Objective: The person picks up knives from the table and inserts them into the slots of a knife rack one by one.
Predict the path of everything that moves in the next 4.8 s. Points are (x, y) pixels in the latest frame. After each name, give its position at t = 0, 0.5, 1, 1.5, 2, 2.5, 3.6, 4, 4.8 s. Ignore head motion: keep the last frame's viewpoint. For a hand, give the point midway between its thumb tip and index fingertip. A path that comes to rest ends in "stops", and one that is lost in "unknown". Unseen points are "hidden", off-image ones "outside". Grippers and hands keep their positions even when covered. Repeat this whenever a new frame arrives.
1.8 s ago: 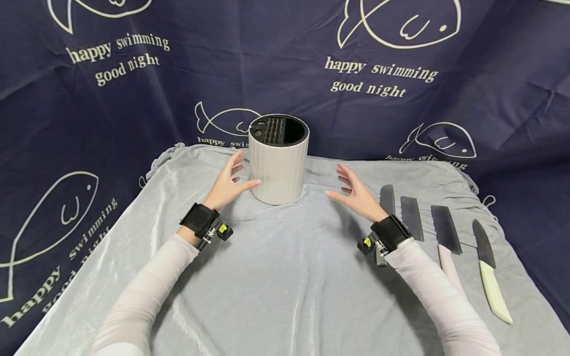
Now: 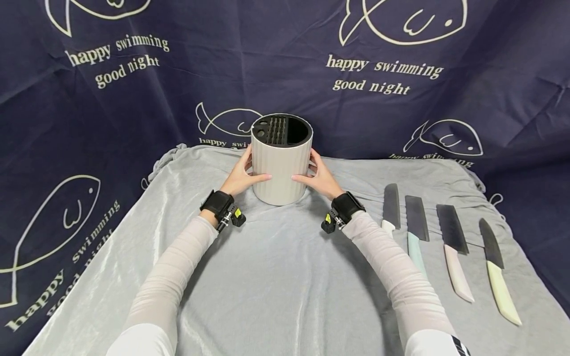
white cylindrical knife rack: (281, 160) (286, 158) (299, 162) (311, 170) (319, 178) (324, 190) (325, 211) stops
left hand: (257, 156) (262, 154) (273, 160) (286, 167) (294, 178) (297, 189) (297, 213) stops
right hand: (300, 159) (305, 157) (318, 161) (330, 169) (338, 179) (342, 193) (345, 218) stops

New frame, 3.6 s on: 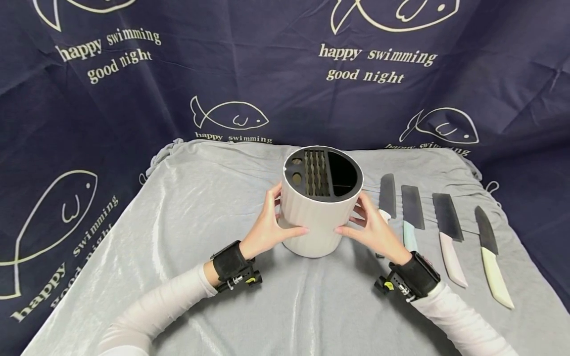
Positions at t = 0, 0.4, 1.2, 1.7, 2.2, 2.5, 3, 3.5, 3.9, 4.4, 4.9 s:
right hand: (339, 209) (339, 210) (339, 211) (339, 211) (350, 208) (361, 208) (373, 215) (378, 227) (379, 230) stops

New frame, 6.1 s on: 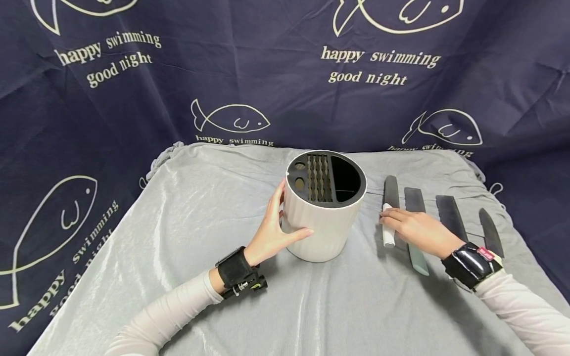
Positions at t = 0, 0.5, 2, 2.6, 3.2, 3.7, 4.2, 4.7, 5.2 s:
white-handled knife: (390, 205) (391, 199) (408, 184) (423, 177) (432, 174) (441, 169) (451, 158) (459, 148) (447, 146)
right hand: (389, 226) (391, 220) (414, 193) (435, 178) (454, 168) (472, 162) (495, 155) (509, 150) (497, 145)

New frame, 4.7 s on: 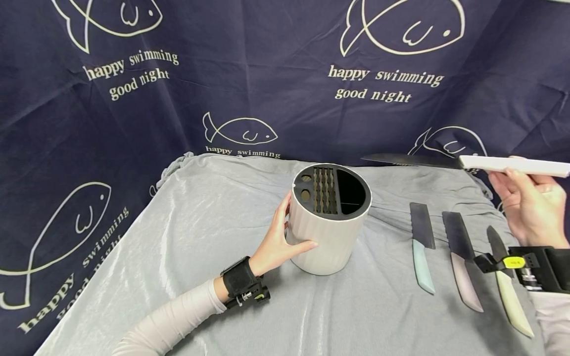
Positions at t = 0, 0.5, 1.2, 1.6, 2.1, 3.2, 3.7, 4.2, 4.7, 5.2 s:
white-handled knife: (462, 162) (450, 160) (428, 159) (426, 156) (423, 152) (411, 128) (404, 121) (395, 119) (391, 121) (347, 155)
right hand: (512, 165) (500, 160) (479, 154) (477, 145) (475, 134) (463, 98) (450, 90) (437, 85) (431, 85) (369, 126)

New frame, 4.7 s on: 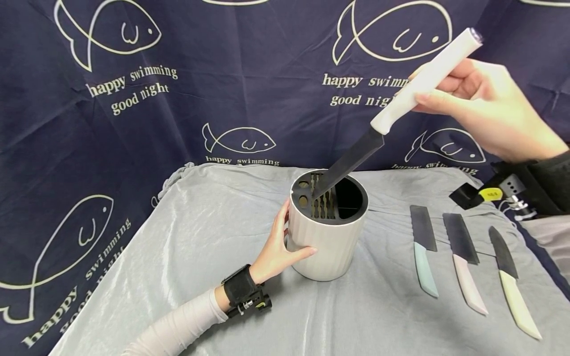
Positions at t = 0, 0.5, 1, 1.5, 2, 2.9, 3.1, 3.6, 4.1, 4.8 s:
white-handled knife: (382, 126) (341, 159) (329, 172) (320, 184) (319, 187) stops
right hand: (416, 91) (360, 131) (342, 147) (327, 163) (325, 168) (325, 172) (337, 168) (371, 168) (388, 190) (402, 219)

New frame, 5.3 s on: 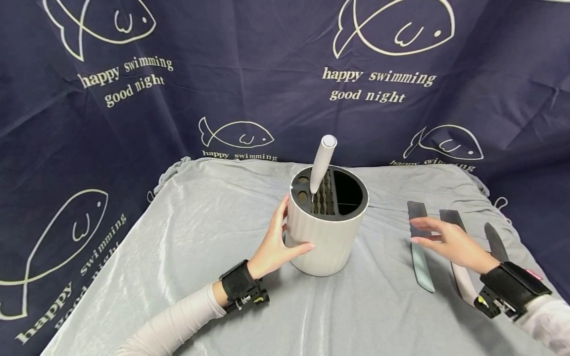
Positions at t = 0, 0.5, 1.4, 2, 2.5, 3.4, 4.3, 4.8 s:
light-blue-handled knife: (419, 239) (419, 239) (419, 239) (416, 240) (416, 239) (416, 232) (418, 222) (422, 223)
right hand: (411, 233) (418, 246) (423, 262) (418, 264) (419, 266) (423, 254) (429, 236) (436, 228)

